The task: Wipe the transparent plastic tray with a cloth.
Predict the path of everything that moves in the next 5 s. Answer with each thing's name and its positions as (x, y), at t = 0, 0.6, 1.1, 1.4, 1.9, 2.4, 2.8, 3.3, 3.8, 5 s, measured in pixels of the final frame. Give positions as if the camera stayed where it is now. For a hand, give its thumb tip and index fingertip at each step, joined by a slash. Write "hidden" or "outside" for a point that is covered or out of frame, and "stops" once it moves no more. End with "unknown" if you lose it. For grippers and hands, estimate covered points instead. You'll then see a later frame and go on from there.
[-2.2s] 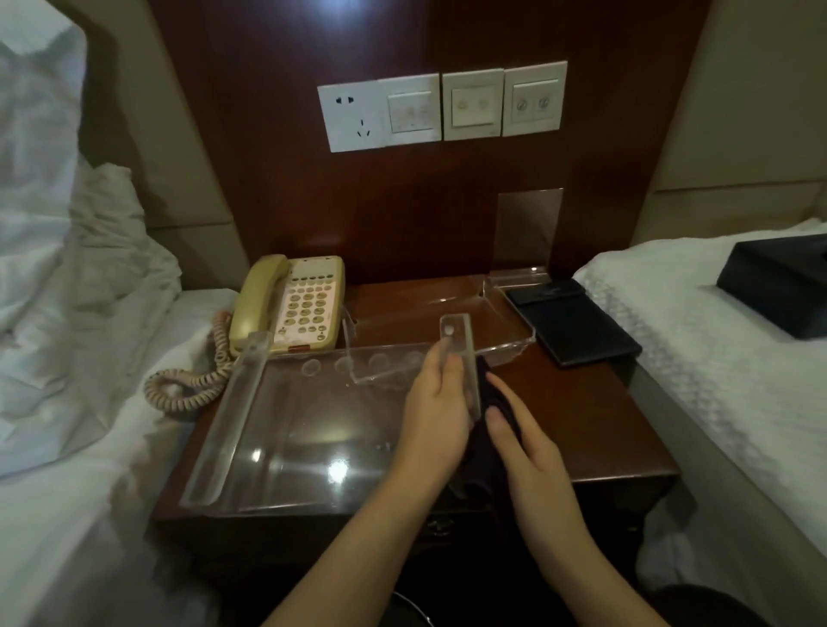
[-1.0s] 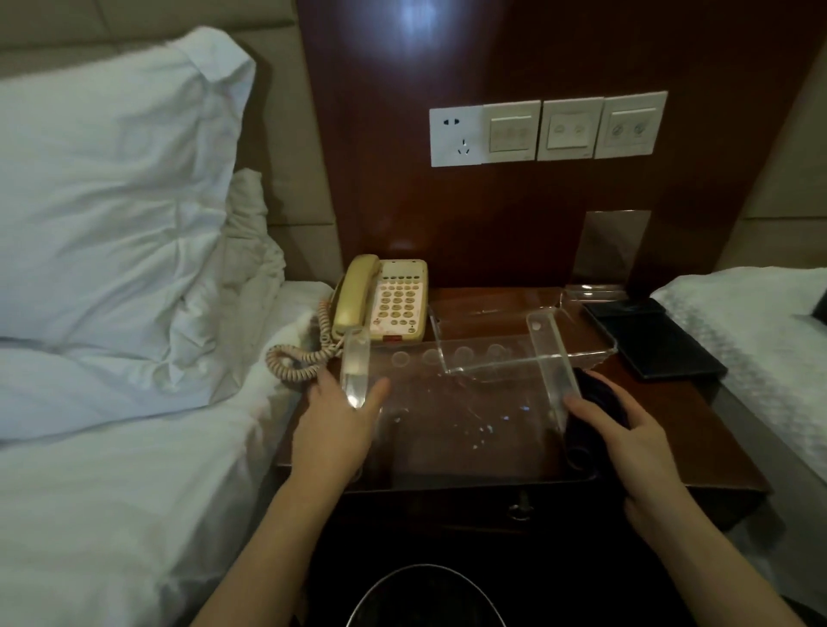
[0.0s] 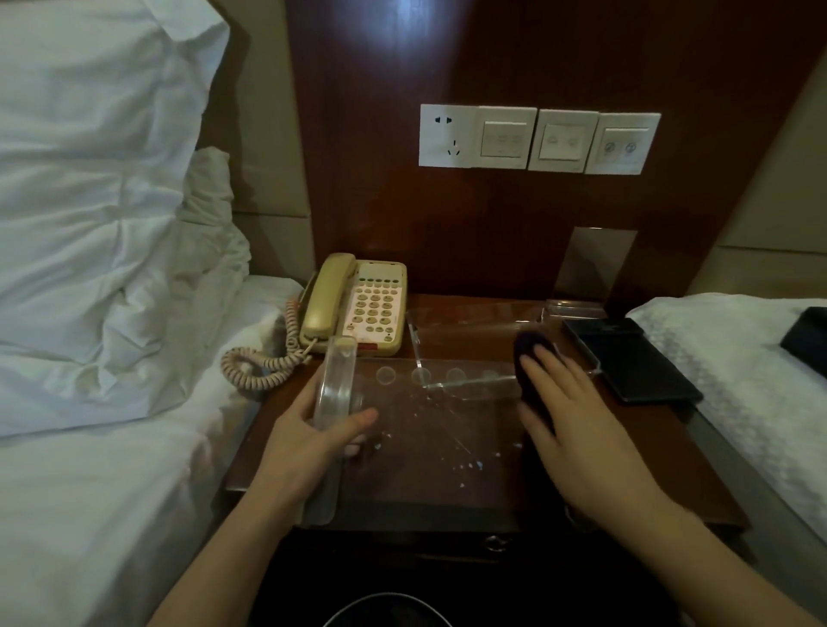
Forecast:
clear plastic tray stand with side rails: (446, 440) (468, 435) (474, 435) (474, 448) (466, 451) (465, 453) (462, 449) (466, 448) (476, 460) (478, 462)
dark cleaning cloth: (536, 388) (467, 416) (416, 403) (403, 467) (371, 459) (510, 443) (434, 438) (395, 454) (425, 429) (492, 467)
left hand: (379, 408)/(337, 357) (377, 391)/(346, 360) (374, 389)/(369, 381) (371, 396)/(367, 383) (381, 412)/(364, 388) (378, 410)/(351, 386) (374, 408)/(346, 382) (374, 412)/(358, 386) (380, 411)/(372, 388) (371, 397)/(364, 384)
right hand: (518, 395)/(526, 337) (448, 423)/(452, 362) (407, 405)/(413, 359) (392, 552)/(382, 481) (373, 498)/(369, 428) (504, 456)/(524, 412) (432, 476)/(448, 421) (356, 474)/(363, 418) (384, 418)/(395, 367) (479, 489)/(495, 437)

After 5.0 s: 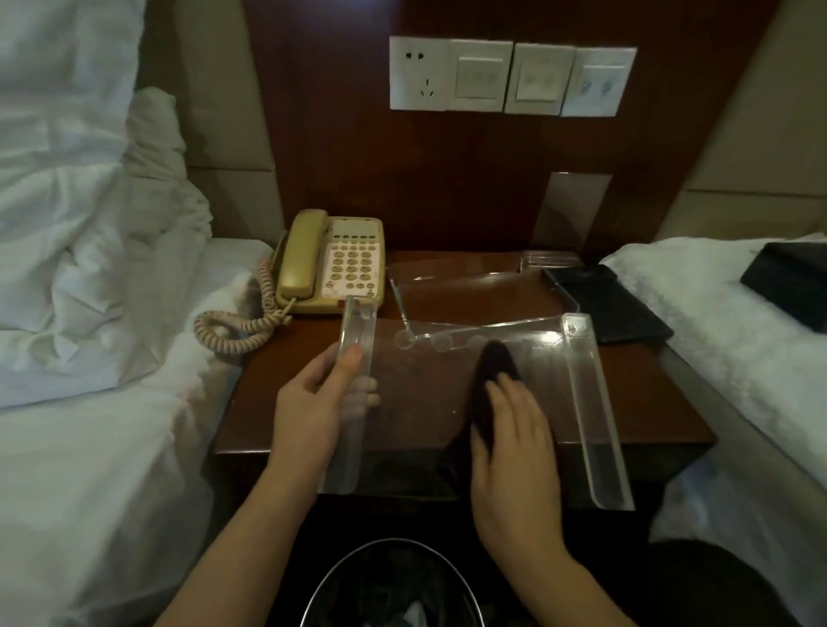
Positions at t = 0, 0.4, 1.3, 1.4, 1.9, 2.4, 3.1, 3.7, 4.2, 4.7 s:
clear plastic tray stand with side rails: (472, 403) (495, 393) (476, 386) (476, 387) (483, 394) (487, 395) (480, 388) (489, 385) (483, 379) (462, 365)
dark cleaning cloth: (485, 407) (390, 356) (369, 402) (378, 403) (374, 325) (377, 313) (372, 391) (375, 445) (426, 388) (425, 372)
left hand: (361, 347)/(351, 338) (340, 336)/(364, 309) (339, 338)/(332, 305) (341, 337)/(332, 304) (355, 350)/(353, 313) (354, 345)/(354, 314) (340, 338)/(336, 317) (362, 353)/(378, 375) (389, 358)/(390, 365) (390, 358)/(384, 331)
right hand: (473, 429)/(486, 379) (395, 306)/(374, 290) (363, 365)/(356, 351) (358, 398)/(363, 361) (362, 311)/(370, 291) (365, 293)/(376, 283) (344, 373)/(352, 371) (345, 439)/(342, 420) (419, 341)/(422, 331) (420, 335)/(422, 301)

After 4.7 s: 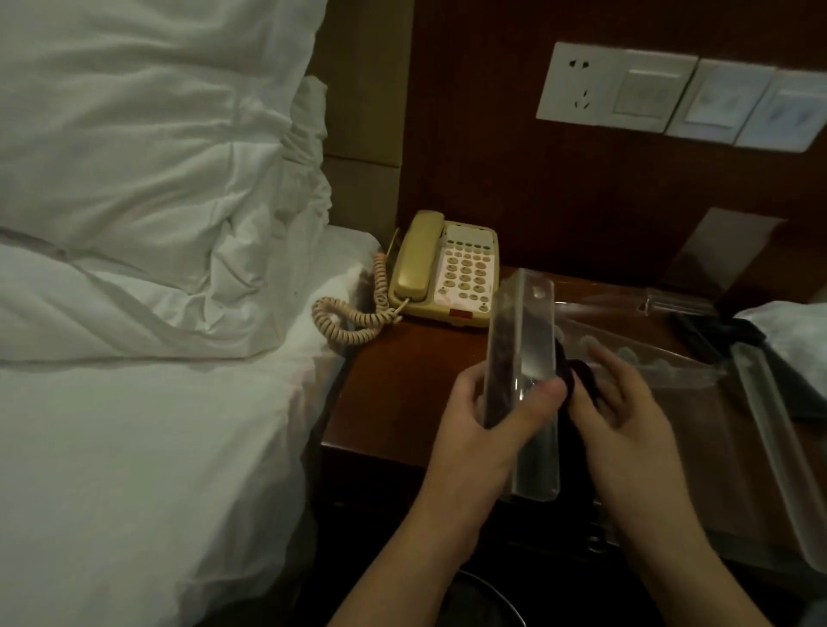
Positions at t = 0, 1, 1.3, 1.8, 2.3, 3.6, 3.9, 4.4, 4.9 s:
clear plastic tray stand with side rails: (640, 420) (602, 383) (593, 375) (600, 376) (589, 394) (606, 400) (601, 409) (598, 409) (567, 405)
dark cleaning cloth: (571, 414) (523, 394) (532, 423) (585, 436) (519, 381) (547, 393) (623, 389) (555, 468) (660, 441)
left hand: (560, 396)/(527, 357) (474, 338)/(527, 359) (473, 340)/(512, 347) (446, 330)/(519, 332) (430, 335)/(499, 327) (519, 350)/(497, 345) (495, 356)/(482, 348) (490, 348)/(480, 350) (513, 370)/(462, 345)
right hand: (572, 371)/(579, 333) (503, 423)/(511, 332) (508, 443)/(505, 376) (587, 395)/(574, 385) (468, 407)/(504, 356) (532, 394)/(534, 344) (615, 413)/(626, 366) (556, 508)/(534, 473) (661, 460)/(670, 411)

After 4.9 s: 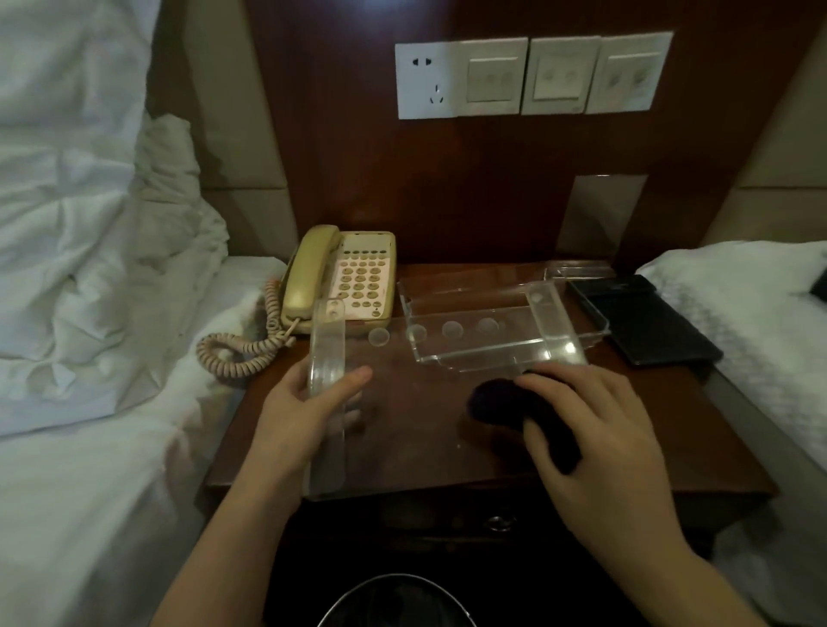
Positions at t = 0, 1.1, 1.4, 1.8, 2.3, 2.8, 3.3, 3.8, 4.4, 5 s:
clear plastic tray stand with side rails: (446, 394) (435, 434) (425, 435) (318, 425) (331, 359) (329, 349) (315, 353) (273, 331) (252, 301) (268, 307)
dark cleaning cloth: (523, 414) (540, 408) (537, 414) (487, 433) (506, 283) (442, 332) (420, 383) (400, 358) (390, 339) (403, 331)
left hand: (376, 373)/(346, 355) (492, 461)/(525, 570) (466, 472)/(493, 510) (429, 440)/(395, 385) (399, 394)/(368, 343) (365, 373)/(361, 349) (312, 380)/(326, 362) (278, 366)/(291, 344) (259, 354)/(272, 334) (267, 354)/(282, 337)
right hand: (530, 432)/(526, 383) (530, 411)/(539, 378) (529, 422)/(537, 387) (478, 426)/(479, 399) (504, 249)/(515, 206) (425, 352)/(424, 306) (378, 413)/(404, 398) (359, 372)/(384, 343) (354, 356)/(378, 320) (373, 327)/(395, 305)

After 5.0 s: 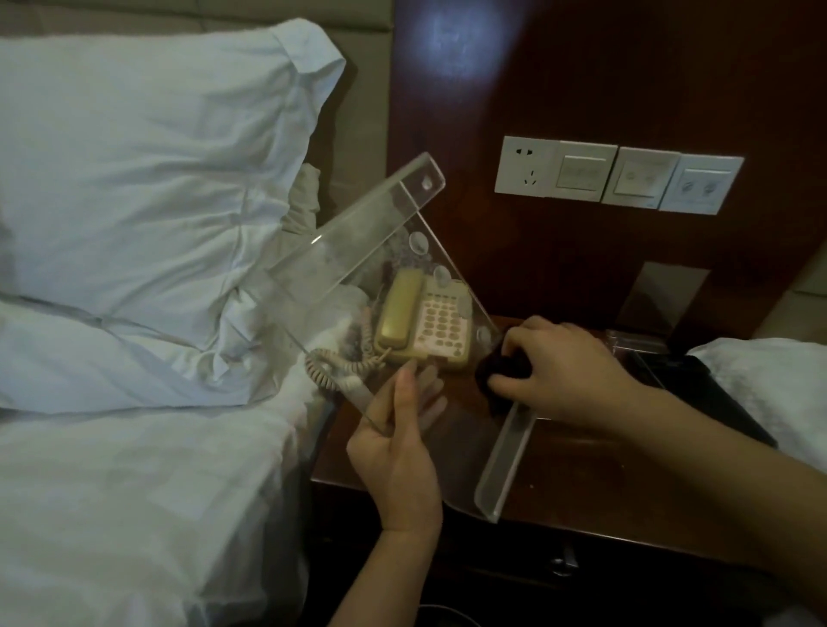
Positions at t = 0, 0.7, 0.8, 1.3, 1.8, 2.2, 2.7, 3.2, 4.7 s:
clear plastic tray stand with side rails: (407, 339) (372, 346) (375, 347) (437, 370) (458, 383) (443, 369) (463, 367) (469, 334) (610, 377)
dark cleaning cloth: (504, 375) (538, 402) (531, 404) (565, 378) (592, 380) (584, 443) (615, 413) (659, 396) (740, 476)
left hand: (402, 377)/(412, 365) (378, 376)/(387, 361) (377, 378)/(388, 363) (476, 400)/(456, 367) (507, 419)/(482, 380) (490, 405)/(465, 369) (523, 414)/(500, 374) (508, 361)/(499, 330) (548, 401)/(519, 407)
right hand: (480, 368)/(497, 353) (536, 391)/(533, 375) (517, 409)/(527, 390) (551, 340)/(542, 363) (587, 340)/(573, 362) (550, 436)/(554, 422) (574, 402)/(592, 375) (635, 355)/(614, 334) (708, 435)/(704, 417)

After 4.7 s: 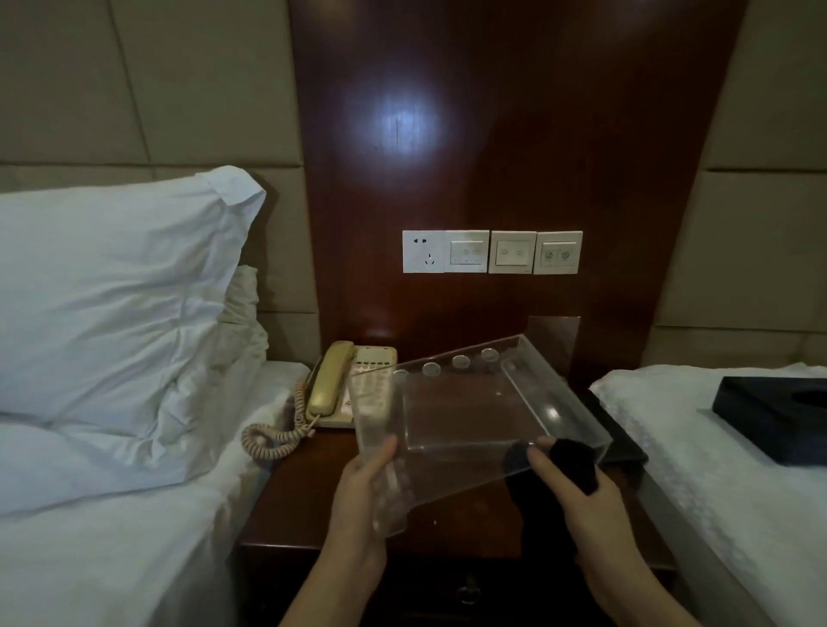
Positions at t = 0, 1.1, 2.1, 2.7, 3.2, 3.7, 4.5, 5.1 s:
clear plastic tray stand with side rails: (465, 420) (435, 381) hidden hidden (478, 415) (478, 415) (471, 413) (464, 406)
dark cleaning cloth: (549, 485) (504, 493) hidden hidden (546, 571) (508, 534) (561, 480) (564, 474)
clear plastic drawer tray: (485, 416) (478, 427) hidden hidden (513, 504) (486, 460) (473, 431) (463, 422)
left hand: (408, 445)/(406, 454) (391, 392)/(394, 406) unknown
right hand: (523, 456)/(528, 443) (486, 433)/(507, 459) unknown

